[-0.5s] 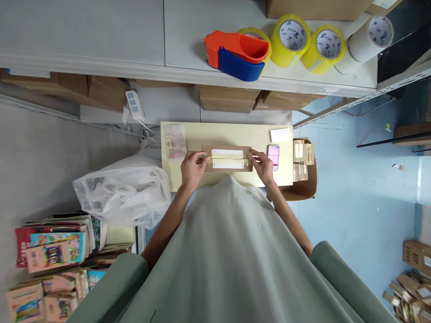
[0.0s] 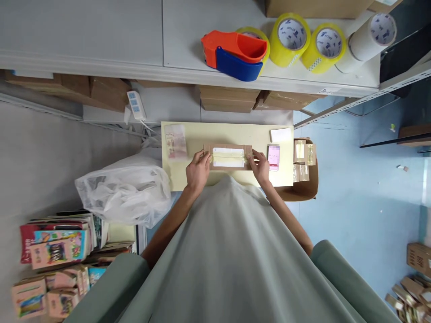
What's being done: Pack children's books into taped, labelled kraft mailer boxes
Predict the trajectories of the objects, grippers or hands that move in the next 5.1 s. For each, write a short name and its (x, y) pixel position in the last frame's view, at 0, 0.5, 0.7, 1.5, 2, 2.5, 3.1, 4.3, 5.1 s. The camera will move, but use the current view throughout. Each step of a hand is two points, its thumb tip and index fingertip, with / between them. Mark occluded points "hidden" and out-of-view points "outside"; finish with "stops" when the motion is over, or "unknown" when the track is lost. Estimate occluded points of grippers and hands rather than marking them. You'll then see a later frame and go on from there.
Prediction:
small kraft mailer box: (228, 158) (228, 161) (228, 161) (230, 160) (231, 160) (228, 157) (228, 157) (228, 157) (214, 159)
orange and blue tape dispenser: (235, 55) (235, 55) (235, 55) (235, 55) (235, 55) (235, 55) (227, 85) (207, 174) (198, 166)
left hand: (209, 157)/(211, 154) (206, 161)/(211, 157) (209, 160)/(211, 156) (211, 159)/(213, 156) (209, 159)/(211, 155) (207, 101)/(213, 93) (167, 111)/(163, 93) (158, 170)/(172, 171) (199, 157)/(200, 163)
right hand: (248, 154)/(249, 150) (251, 159)/(247, 153) (251, 158)/(247, 153) (253, 157)/(250, 152) (252, 156)/(250, 152) (230, 81)/(245, 48) (218, 102)/(232, 83) (200, 189)/(213, 170) (185, 171)/(216, 176)

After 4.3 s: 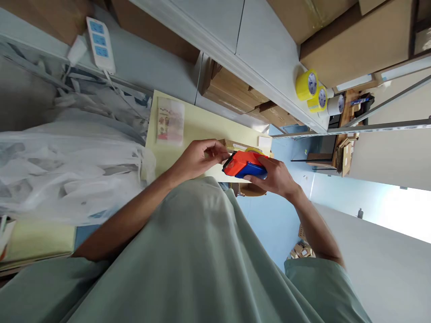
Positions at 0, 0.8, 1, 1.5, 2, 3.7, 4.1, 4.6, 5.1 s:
small kraft mailer box: (241, 148) (226, 152) (225, 152) (223, 152) (225, 153) (237, 154) (241, 155) (243, 156) (244, 156)
orange and blue tape dispenser: (246, 165) (253, 157) (247, 156) (243, 155) (244, 157) (252, 159) (261, 161) (275, 165) (263, 166)
left hand: (233, 154)/(224, 157) (222, 148)/(216, 153) (223, 148)/(217, 152) (219, 151)/(218, 152) (230, 160)/(226, 142) (232, 151)/(225, 150) (233, 149)/(227, 152) (233, 148)/(228, 155) (235, 149)/(229, 156)
right hand: (243, 177)/(249, 162) (246, 159)/(268, 167) (239, 157)/(262, 163) (237, 156)/(258, 162) (239, 158)/(259, 164) (251, 158)/(253, 159) (263, 162)/(264, 163) (273, 166)/(279, 170) (262, 166)/(265, 168)

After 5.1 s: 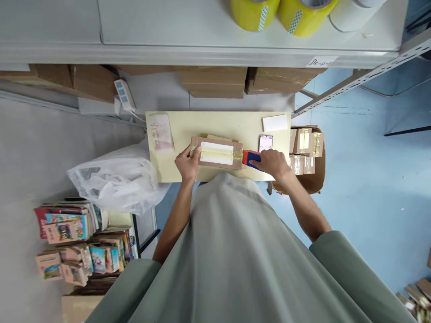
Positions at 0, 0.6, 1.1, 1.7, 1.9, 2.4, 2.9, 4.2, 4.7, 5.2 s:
small kraft mailer box: (217, 153) (203, 150) (202, 153) (202, 153) (203, 151) (205, 151) (205, 141) (210, 144) (211, 147) (210, 142)
orange and blue tape dispenser: (255, 160) (250, 141) outside outside stops
left hand: (199, 146)/(197, 155) (182, 138)/(173, 129) (133, 27)/outside (172, 145)/(172, 138) (185, 153)/(187, 154) (189, 152)/(189, 159) (184, 156)/(187, 152) (183, 147)/(187, 148) (178, 150)/(180, 151) (174, 143)/(178, 148)
right hand: (252, 161)/(262, 161) (247, 144)/(260, 149) (146, 6)/outside (215, 114)/(229, 98) (218, 146)/(234, 137) (224, 146)/(231, 148) (231, 158)/(234, 156) (238, 146)/(237, 151) (238, 150)/(245, 158) (240, 150)/(246, 155)

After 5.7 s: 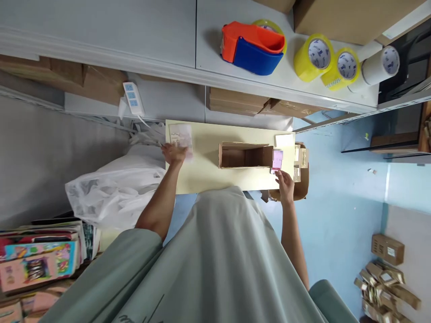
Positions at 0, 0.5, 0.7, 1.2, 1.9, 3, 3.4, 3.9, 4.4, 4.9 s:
small book in white wrapping: (187, 142) (190, 140) (199, 144) (256, 159) (289, 163) (258, 165) (257, 168) (266, 164) stops
right hand: (278, 171)/(277, 172) (281, 166)/(278, 167) (266, 160)/(263, 158) (253, 169)/(247, 162) (267, 156)/(256, 147) (257, 166)/(252, 158) (255, 164)/(250, 160) (265, 161)/(264, 157) (258, 158)/(263, 150) (263, 158)/(266, 152)

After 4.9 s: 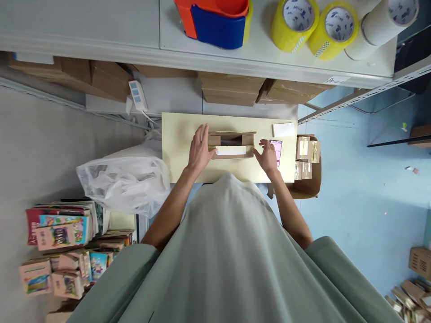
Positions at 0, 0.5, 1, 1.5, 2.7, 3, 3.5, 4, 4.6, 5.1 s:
small kraft mailer box: (231, 144) (230, 147) (229, 152) (228, 153) (228, 152) (228, 152) (224, 152) stops
orange and blue tape dispenser: (213, 22) (213, 22) (213, 22) (213, 22) (213, 22) (213, 22) (213, 22) (212, 17) (206, 125) (205, 148)
left hand: (215, 149)/(209, 128) (214, 150)/(216, 144) (214, 152)/(214, 150) (213, 152)/(212, 151) (212, 149)/(212, 146) (210, 149)/(212, 147) (185, 90)/(189, 89) (147, 74)/(157, 75) (150, 124)/(149, 104) (158, 142)/(170, 145)
right hand: (253, 147)/(257, 141) (252, 149)/(250, 145) (250, 154)/(248, 154) (249, 154)/(251, 153) (243, 150)/(250, 150) (244, 150)/(249, 151) (218, 70)/(230, 48) (200, 37)/(224, 22) (197, 143)/(215, 125) (202, 164)/(214, 141)

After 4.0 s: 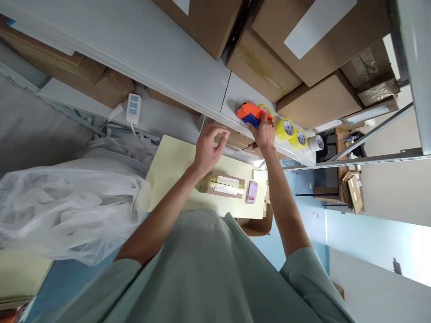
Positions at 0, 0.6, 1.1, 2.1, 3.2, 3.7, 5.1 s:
orange and blue tape dispenser: (255, 115) (243, 169) (234, 184) (226, 184) (223, 187) (242, 191) (261, 192)
left hand: (226, 134)/(229, 135) (217, 162)/(220, 149) (215, 175)/(214, 177) (207, 178)/(202, 184) (214, 190)/(218, 179) (212, 193)/(215, 184) (223, 182)/(204, 178)
right hand: (246, 119)/(256, 117) (234, 179)/(246, 170) (231, 196)/(240, 180) (221, 186)/(240, 188) (219, 189)/(234, 190) (238, 192)/(250, 194) (259, 194)/(264, 195)

